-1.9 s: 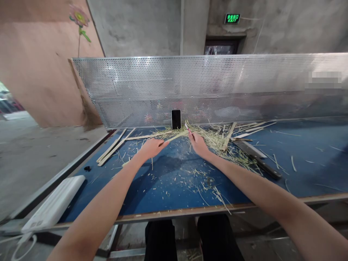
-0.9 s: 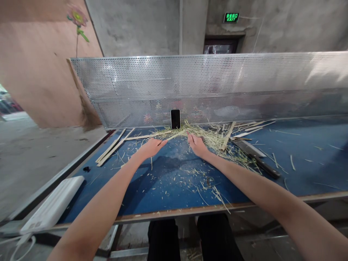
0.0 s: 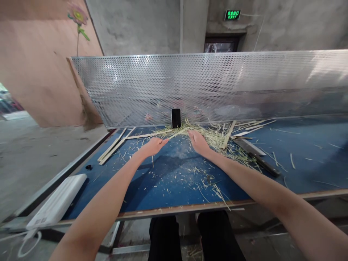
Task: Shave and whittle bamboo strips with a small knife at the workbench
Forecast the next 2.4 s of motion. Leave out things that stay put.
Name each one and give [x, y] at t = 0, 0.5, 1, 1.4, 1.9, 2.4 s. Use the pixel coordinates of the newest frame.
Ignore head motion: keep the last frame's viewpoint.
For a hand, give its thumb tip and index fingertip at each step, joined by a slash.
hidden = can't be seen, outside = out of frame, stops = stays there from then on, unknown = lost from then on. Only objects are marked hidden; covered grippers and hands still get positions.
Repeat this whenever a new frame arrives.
small whittling knife: [190, 133] [188, 132] [187, 132] [203, 123] [190, 132] [186, 135]
right hand: [190, 132]/[187, 135] [187, 134]/[191, 142] [189, 132]/[192, 140] [203, 123]/[204, 133] [190, 132]/[194, 141] [187, 137]/[189, 144]

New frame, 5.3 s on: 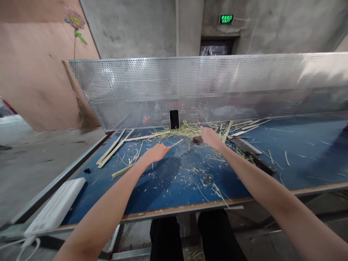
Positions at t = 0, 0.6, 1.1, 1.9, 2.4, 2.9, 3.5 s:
small whittling knife: [202, 128] [191, 136] [194, 134] [194, 134] [191, 138] [194, 136] [198, 131]
right hand: [200, 129]/[201, 133] [184, 140]/[185, 142] [185, 139]/[185, 141] [187, 139]/[190, 142] [184, 142]/[186, 144] [187, 134]/[192, 139] [191, 129]/[196, 133]

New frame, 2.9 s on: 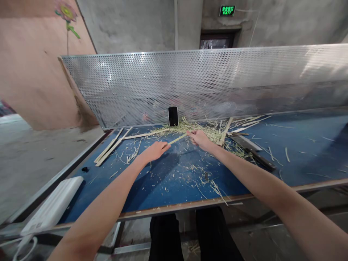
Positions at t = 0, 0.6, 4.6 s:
thin pale bamboo strip: [168, 144] [169, 143] [106, 152]
left hand: [171, 146]/[167, 151] [170, 145]/[164, 151] [128, 139]/[129, 138]
right hand: [185, 131]/[190, 136] [190, 126]/[194, 130] [209, 123]/[211, 124]

